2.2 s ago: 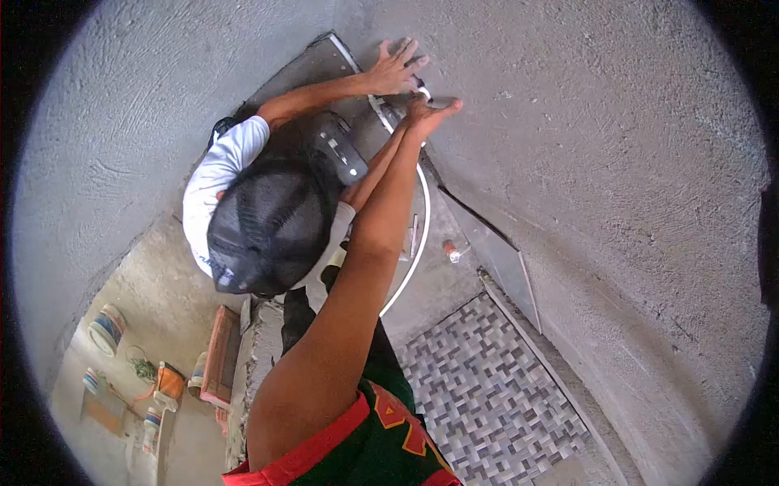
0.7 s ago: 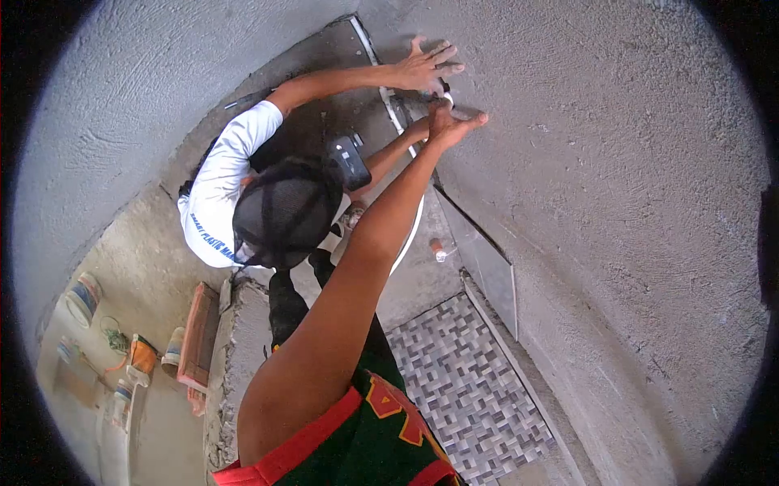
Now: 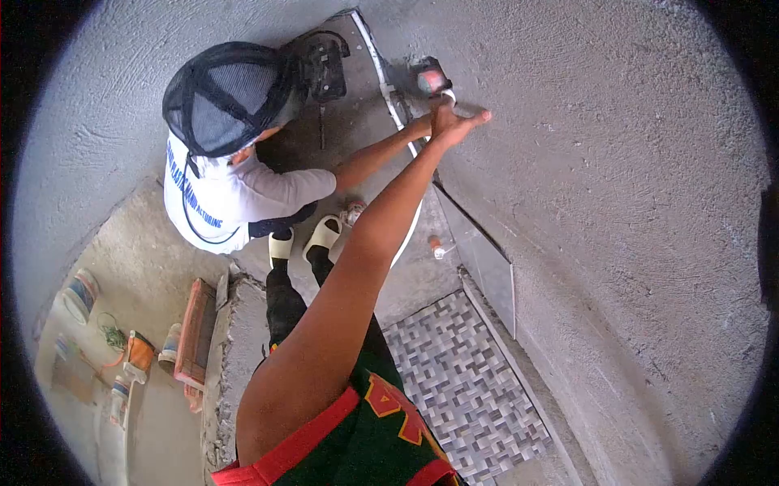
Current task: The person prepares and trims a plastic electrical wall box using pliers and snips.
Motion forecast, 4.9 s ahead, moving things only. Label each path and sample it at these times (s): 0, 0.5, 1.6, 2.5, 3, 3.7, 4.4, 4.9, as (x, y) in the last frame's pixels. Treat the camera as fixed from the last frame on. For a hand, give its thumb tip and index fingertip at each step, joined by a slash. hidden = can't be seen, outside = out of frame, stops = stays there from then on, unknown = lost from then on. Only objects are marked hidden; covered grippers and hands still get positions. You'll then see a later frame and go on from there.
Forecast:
white plastic pipe elbow fitting: (448, 95) (446, 94) (447, 98) (444, 112) (444, 112) (444, 112) (447, 111) (455, 109)
left hand: (489, 118)/(449, 102) (482, 119)/(454, 107) (476, 116)/(447, 104) (489, 136)/(515, 103) (505, 213)/(551, 176) (429, 118)/(490, 121) (440, 108)/(488, 105) (455, 109)/(489, 107)
right hand: (462, 212)/(495, 175) (462, 203)/(495, 166) (462, 184)/(496, 150) (602, 279)/(637, 275) (587, 403)/(605, 408) (444, 145)/(497, 156) (444, 119)/(495, 137) (457, 111)/(495, 139)

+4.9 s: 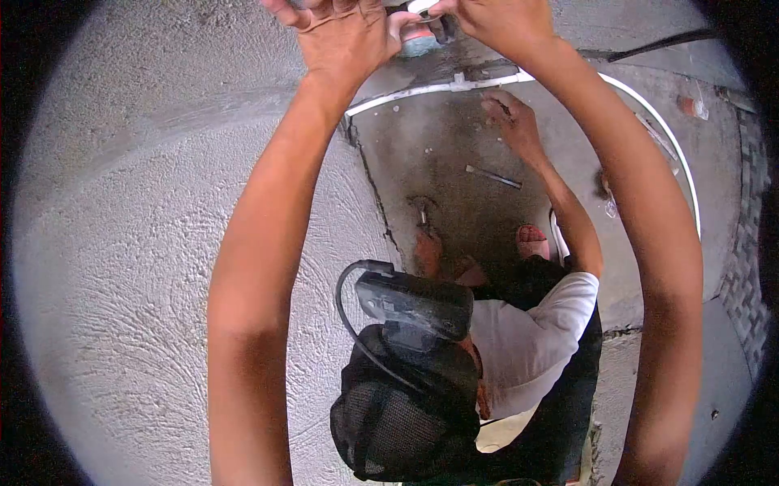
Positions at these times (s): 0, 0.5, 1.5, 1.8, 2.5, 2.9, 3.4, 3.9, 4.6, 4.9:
left hand: (416, 6)/outside (417, 10)/outside (422, 9)/outside (424, 11)/outside (418, 15)/outside (429, 23)/outside unknown

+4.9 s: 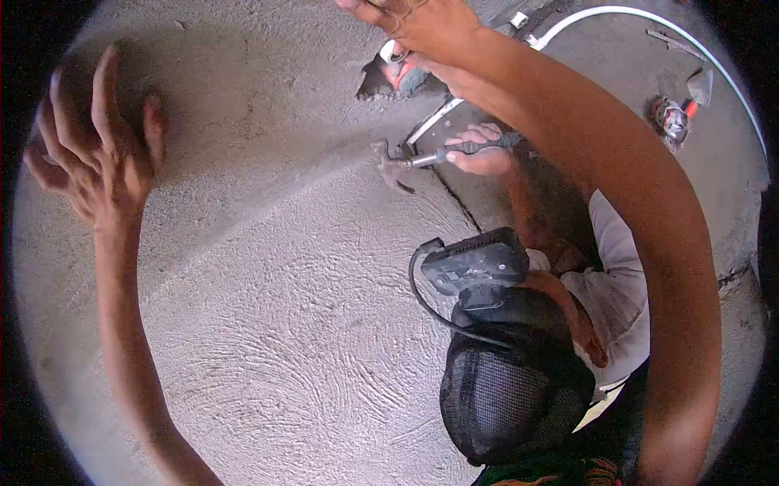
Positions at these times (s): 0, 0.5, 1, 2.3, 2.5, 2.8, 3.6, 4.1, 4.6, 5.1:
right hand: (386, 24)/outside (387, 26)/outside (385, 24)/outside (383, 26)/outside (386, 24)/outside (386, 24)/outside (388, 32)/outside (392, 43)/outside (388, 48)/outside (386, 48)/outside

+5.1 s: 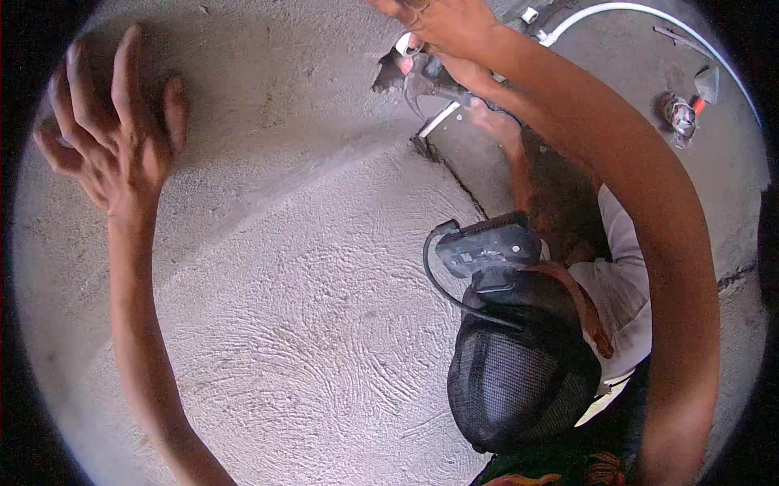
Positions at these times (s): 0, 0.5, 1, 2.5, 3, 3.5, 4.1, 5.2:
white plastic pipe elbow fitting: (408, 45) (409, 44) (408, 45) (413, 44) (415, 48) (420, 41) (435, 37) (417, 37)
left hand: (175, 78)/(143, 29) (174, 79)/(141, 29) (170, 78)/(135, 36) (382, 26)/outside (375, 20)/outside (395, 38)/outside (426, 26)/outside (392, 33)/outside
right hand: (401, 41)/outside (406, 44)/outside (408, 40)/outside (398, 41)/outside (401, 35)/outside (452, 68)/(424, 22) (697, 210)/(704, 195) unknown

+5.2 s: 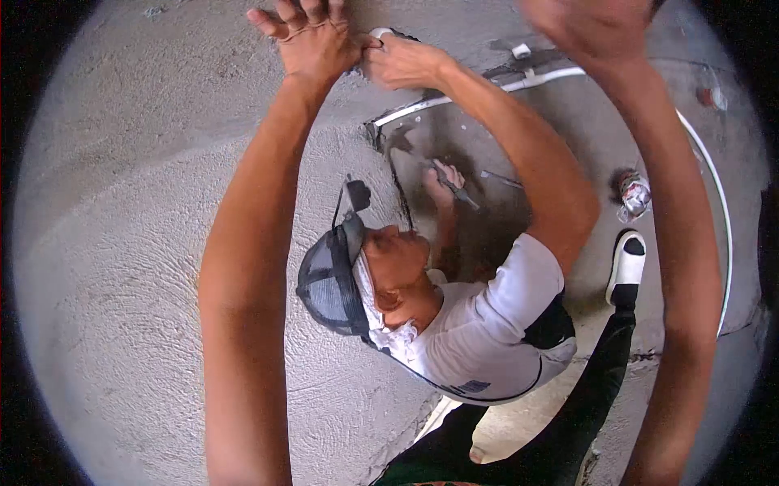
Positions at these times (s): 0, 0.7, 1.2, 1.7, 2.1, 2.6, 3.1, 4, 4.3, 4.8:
white plastic pipe elbow fitting: (380, 35) (368, 40) (368, 41) (366, 43) (367, 45) (368, 52) (363, 45) stops
right hand: outside (364, 17)/outside (360, 14)/outside (363, 36)/outside (358, 33)/outside (354, 27)/outside (363, 22)/outside stops

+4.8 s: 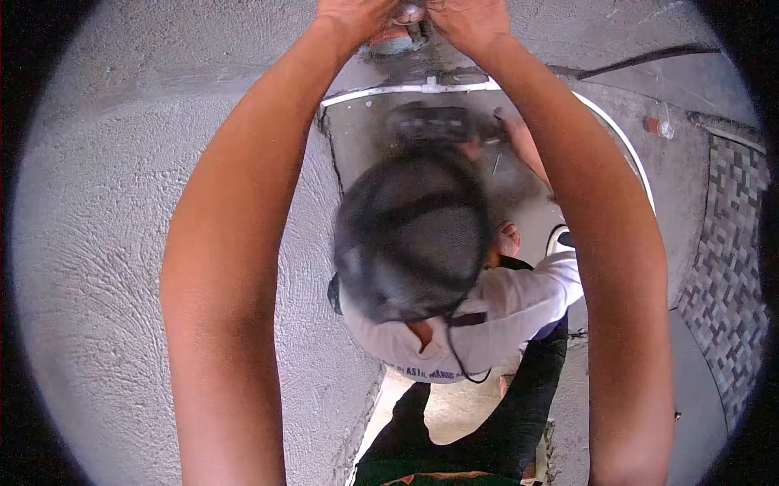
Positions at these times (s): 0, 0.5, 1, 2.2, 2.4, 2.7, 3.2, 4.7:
white plastic pipe elbow fitting: (409, 13) (411, 14) (414, 19) (406, 15) (418, 19) (396, 26) (390, 12) (399, 12)
left hand: outside outside outside outside outside (282, 15)/outside unknown
right hand: outside outside (383, 21)/outside (400, 49)/(392, 29) outside (403, 15)/outside (395, 18)/outside (403, 4)/outside

